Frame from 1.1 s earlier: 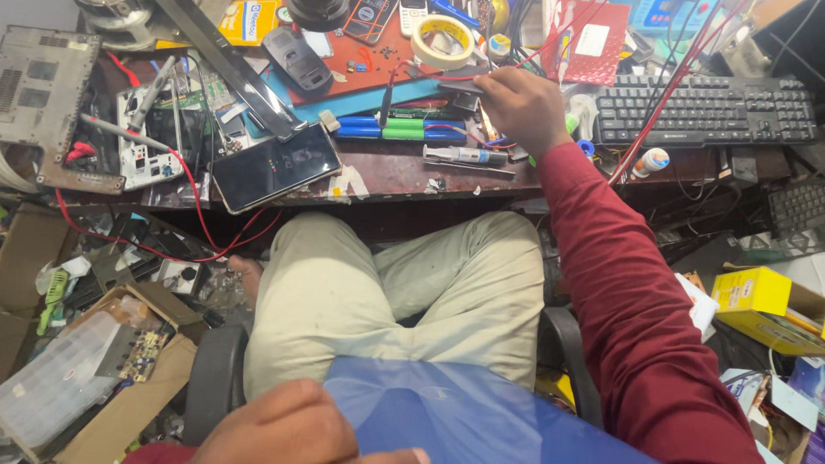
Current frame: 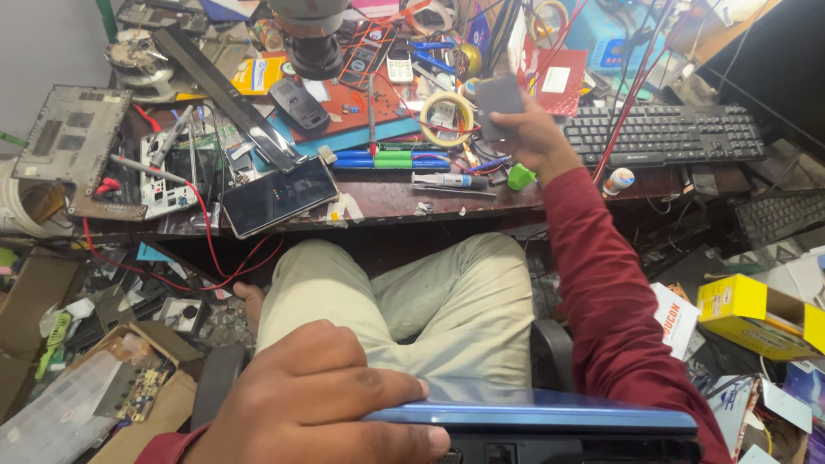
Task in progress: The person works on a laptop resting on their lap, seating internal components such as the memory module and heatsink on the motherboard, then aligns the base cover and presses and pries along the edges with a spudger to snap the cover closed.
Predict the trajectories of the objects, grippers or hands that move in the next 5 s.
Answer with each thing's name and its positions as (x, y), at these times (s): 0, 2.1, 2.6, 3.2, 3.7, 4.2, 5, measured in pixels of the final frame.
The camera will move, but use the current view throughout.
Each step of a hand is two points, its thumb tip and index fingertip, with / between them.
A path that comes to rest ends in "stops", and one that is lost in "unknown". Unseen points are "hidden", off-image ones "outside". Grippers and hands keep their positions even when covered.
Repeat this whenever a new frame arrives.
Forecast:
blue Dell laptop: (528, 415) outside outside outside outside (538, 435) (536, 420)
flat black hard drive: (499, 106) hidden outside outside outside (696, 434) (645, 395)
left hand: (397, 460)/(431, 431) outside outside outside outside/(490, 455) (547, 459)/(497, 368) (549, 424)/(494, 338)

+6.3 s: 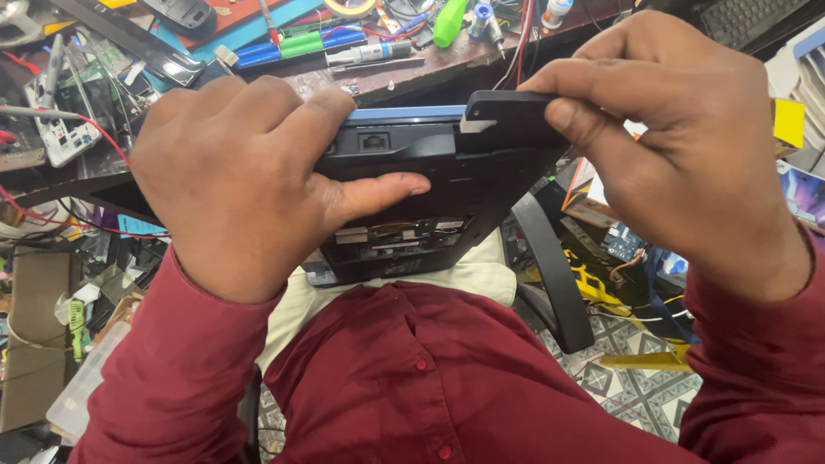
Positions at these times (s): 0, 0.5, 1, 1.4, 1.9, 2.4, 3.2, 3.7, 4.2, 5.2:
blue Dell laptop: (402, 193) (400, 195) (402, 197) (403, 197) (405, 223) (406, 278) (394, 234) (328, 181) (312, 178) (325, 175)
flat black hard drive: (513, 120) (496, 135) (497, 139) (495, 143) (527, 236) (563, 331) (555, 281) (509, 195) (515, 185) (533, 160)
left hand: (416, 183)/(329, 114) (402, 190)/(322, 117) (404, 194)/(322, 120) (408, 197)/(325, 120) (420, 261)/(341, 178) (347, 316)/(343, 253) (342, 258)/(336, 195) (381, 238)/(255, 112) (403, 248)/(208, 56) (411, 239)/(241, 53)
right hand: (551, 107)/(543, 86) (544, 133)/(523, 118) (570, 140)/(522, 125) (588, 156)/(520, 136) (590, 248)/(554, 227) (562, 341)/(587, 325) (589, 321)/(580, 281) (552, 233)/(544, 184) (600, 228)/(632, 165) (553, 187)/(594, 147)

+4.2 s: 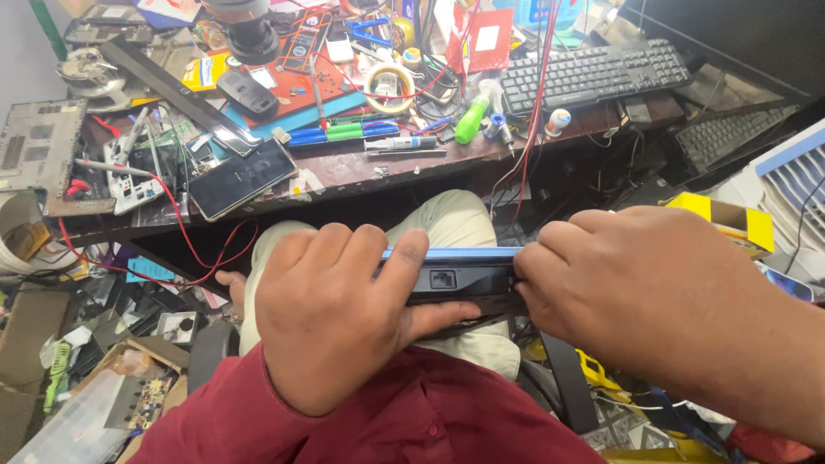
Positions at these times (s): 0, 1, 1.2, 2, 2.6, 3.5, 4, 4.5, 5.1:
blue Dell laptop: (438, 281) (436, 278) (432, 276) (434, 284) (425, 317) (446, 359) (446, 377) (437, 383) (436, 381)
flat black hard drive: (509, 282) (517, 272) (511, 269) (510, 275) (570, 341) hidden hidden outside outside
left hand: (468, 309)/(410, 240) (467, 306)/(411, 232) (462, 307)/(405, 230) (460, 313)/(404, 240) (461, 326)/(401, 275) (473, 405)/(474, 379) (479, 443)/(479, 406) (471, 434)/(471, 412) (467, 422)/(468, 405)
right hand: (544, 307)/(556, 282) (526, 287)/(546, 268) (527, 284)/(542, 266) (534, 287)/(554, 262) (609, 364)/(600, 338) unknown

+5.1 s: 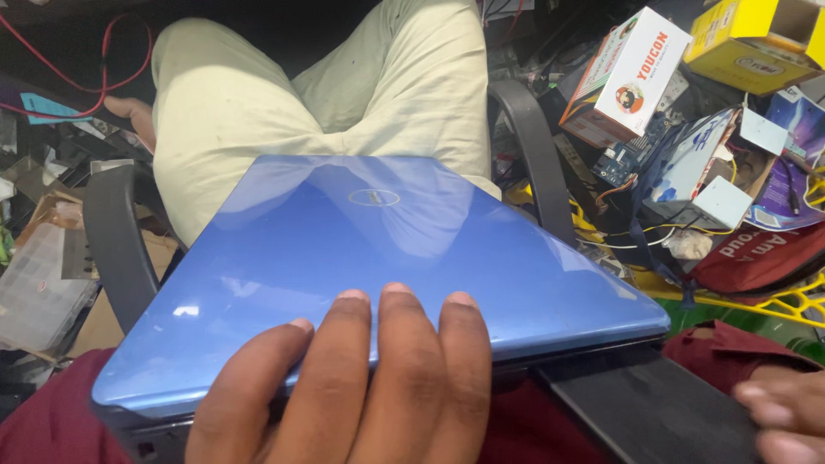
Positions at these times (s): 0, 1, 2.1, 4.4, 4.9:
blue Dell laptop: (380, 264) (378, 267) (375, 267) (378, 216) (391, 259)
flat black hard drive: (651, 406) (590, 416) (587, 414) (598, 324) (621, 382)
left hand: (435, 332)/(439, 303) (427, 365)/(437, 325) (435, 372)/(440, 322) (460, 293)/(450, 251) (479, 328)/(502, 288)
right hand: (706, 449)/(700, 399) (617, 430)/(627, 395) (636, 420)/(637, 424) outside (732, 387)/(743, 360)

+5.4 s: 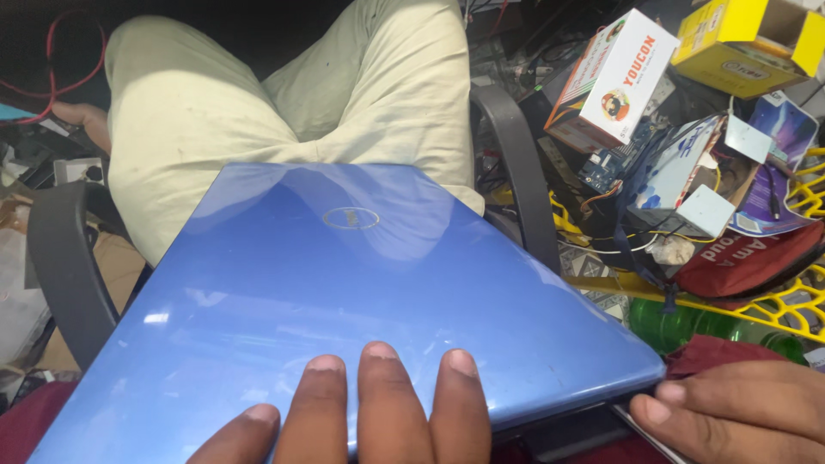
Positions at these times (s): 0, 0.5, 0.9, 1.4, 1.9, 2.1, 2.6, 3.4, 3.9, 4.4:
blue Dell laptop: (355, 296) (352, 301) (314, 317) (307, 280) (344, 208) (346, 205) (347, 207) (330, 210) (313, 187) (334, 181)
flat black hard drive: (580, 434) (572, 437) (661, 394) (690, 334) (724, 270) (742, 263) (754, 265) (750, 276) (768, 289) (755, 294)
thin metal pry tool: (657, 442) (665, 443) (699, 341) outside outside outside outside hidden outside outside
left hand: (434, 380)/(462, 342) (414, 394)/(441, 352) (599, 274)/(639, 213) (595, 329)/(559, 270) (660, 272)/(590, 227) (679, 257)/(595, 222) (674, 265)/(591, 232) (642, 290)/(566, 223) (652, 283)/(588, 232) (630, 290)/(589, 243)
right hand: (652, 437)/(652, 407) (678, 427)/(663, 402) (730, 355)/(756, 355) (821, 293)/(812, 248) outside unknown

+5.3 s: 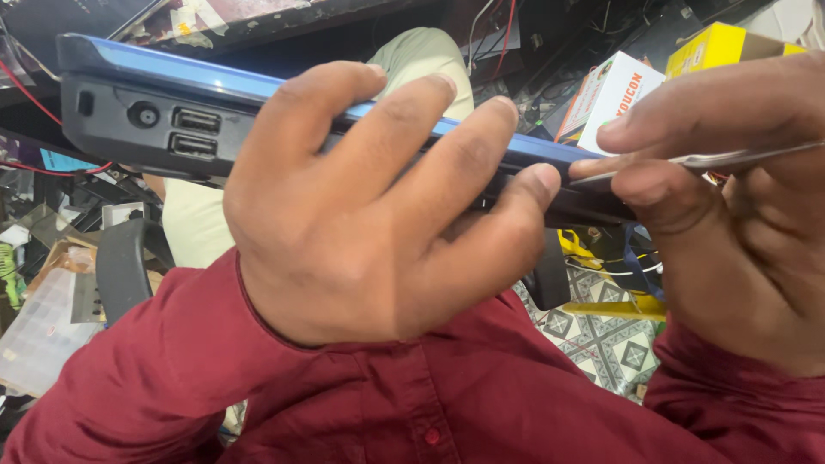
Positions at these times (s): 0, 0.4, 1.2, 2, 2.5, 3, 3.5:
blue Dell laptop: (342, 148) (329, 162) (315, 165) (293, 173) (311, 165) (294, 161) (296, 192)
flat black hard drive: (583, 204) (570, 220) hidden hidden hidden hidden (530, 243)
thin metal pry tool: (709, 160) (690, 195) (653, 201) (616, 197) (629, 162) (653, 179) (725, 273)
left hand: (456, 189)/(495, 179) (451, 193)/(463, 209) (437, 224)/(438, 224) (451, 207)/(472, 189) (448, 206)/(475, 199) (459, 206)/(477, 211) (483, 233)/(479, 247)
right hand: (627, 176)/(644, 145) (602, 196)/(617, 187) (578, 200)/(587, 196) (553, 198)/(565, 205) (592, 171)/(578, 171) (663, 186)/(652, 203) (725, 247)/(752, 234)

